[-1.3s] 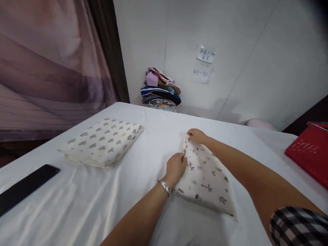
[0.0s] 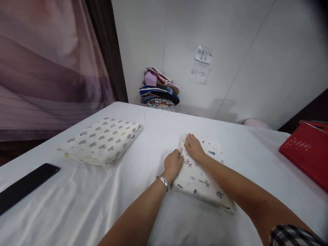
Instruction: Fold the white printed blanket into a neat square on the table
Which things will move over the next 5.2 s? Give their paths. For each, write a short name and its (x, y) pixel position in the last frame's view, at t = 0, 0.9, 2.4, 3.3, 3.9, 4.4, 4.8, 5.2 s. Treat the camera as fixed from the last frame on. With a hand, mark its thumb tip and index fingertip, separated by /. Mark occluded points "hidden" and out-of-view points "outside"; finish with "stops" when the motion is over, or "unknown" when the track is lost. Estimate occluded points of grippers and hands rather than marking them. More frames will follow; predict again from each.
white blanket with small colorful prints: (201, 171) (202, 170) (203, 171) (201, 171) (201, 170) (202, 166) (214, 168) (220, 170)
left hand: (181, 157)/(181, 155) (181, 157)/(180, 158) (185, 159)/(184, 158) (180, 158)/(180, 156) (181, 156)/(181, 154) (181, 155)/(181, 153) (200, 173)/(197, 171) (184, 161)/(185, 161)
right hand: (185, 143)/(185, 137) (189, 138)/(186, 136) (190, 135)/(188, 134) (186, 135)/(184, 132) (183, 143)/(181, 138) (221, 172)/(224, 162) (233, 164)/(228, 154) (227, 195)/(219, 184)

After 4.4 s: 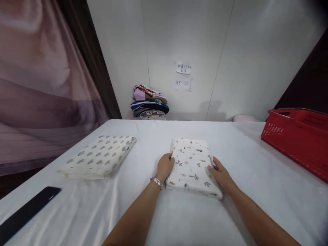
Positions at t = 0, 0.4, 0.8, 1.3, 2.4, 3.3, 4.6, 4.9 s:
white blanket with small colorful prints: (193, 165) (203, 164) (207, 164) (209, 162) (210, 161) stops
left hand: (173, 158)/(173, 156) (191, 171)/(189, 169) (176, 163)/(177, 162) (173, 158)/(181, 151) (195, 174)/(195, 171) (196, 173)/(195, 172) (192, 169)/(192, 174) (192, 169)/(191, 173)
right hand: (210, 166)/(212, 157) (219, 157)/(214, 150) (213, 184)/(207, 177) (216, 198)/(210, 186) (222, 177)/(217, 174) (218, 178)/(213, 174) (218, 177)/(212, 174) (214, 177)/(210, 173)

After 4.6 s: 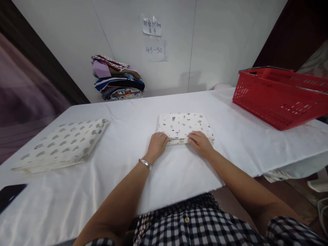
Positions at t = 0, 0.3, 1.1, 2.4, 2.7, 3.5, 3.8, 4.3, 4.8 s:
left hand: (168, 138)/(168, 142) (167, 137)/(167, 142) (167, 141)/(168, 141) (166, 141)/(166, 142) (165, 145)/(166, 140) (167, 151)/(171, 144) (165, 149)/(165, 147) (167, 146)/(167, 150) (167, 147)/(167, 150)
right hand: (190, 139)/(186, 138) (187, 140)/(184, 137) (190, 141)/(186, 140) (212, 140)/(207, 139) (214, 145)/(208, 139) (213, 139)/(206, 134) (179, 146)/(175, 144) (171, 146)/(169, 146) (171, 146)/(168, 147)

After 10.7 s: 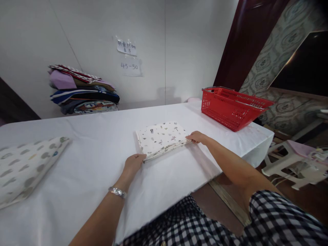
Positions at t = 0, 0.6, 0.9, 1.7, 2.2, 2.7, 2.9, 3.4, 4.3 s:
white blanket with small colorful prints: (162, 138) (163, 138) (163, 138) (164, 138) (164, 138) (165, 136) (165, 136) (168, 136) (149, 150)
left hand: (146, 155)/(144, 160) (147, 155)/(144, 161) (145, 156)/(142, 156) (150, 163)/(156, 153) (152, 161)/(154, 151) (149, 158)/(155, 147) (144, 157)/(153, 147) (124, 148)/(136, 133) (126, 133)/(126, 131)
right hand: (186, 138)/(190, 139) (186, 139)/(191, 140) (186, 140)/(190, 141) (188, 136)/(186, 134) (186, 128)/(185, 130) (188, 127)/(186, 130) (188, 129)/(187, 132) (196, 127)/(191, 130) (165, 127)/(167, 129)

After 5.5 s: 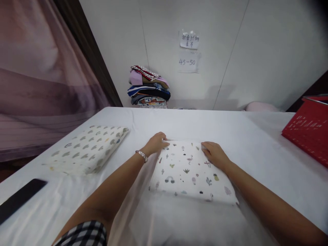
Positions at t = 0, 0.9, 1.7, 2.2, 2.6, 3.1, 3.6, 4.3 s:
white blanket with small colorful prints: (189, 169) (189, 167) (190, 165) (191, 167) (191, 166) (191, 168) (211, 180) (212, 173)
left hand: (168, 143)/(166, 142) (169, 138)/(168, 140) (181, 154)/(178, 142) (180, 153)/(176, 141) (177, 158)/(174, 147) (164, 168)/(160, 161) (172, 176)/(175, 172) (175, 163)/(173, 165)
right hand: (204, 149)/(199, 145) (189, 155)/(188, 144) (199, 152)/(203, 141) (202, 159)/(206, 145) (204, 169)/(206, 157) (222, 189)/(223, 175) (230, 181)/(226, 171) (208, 219)/(202, 200)

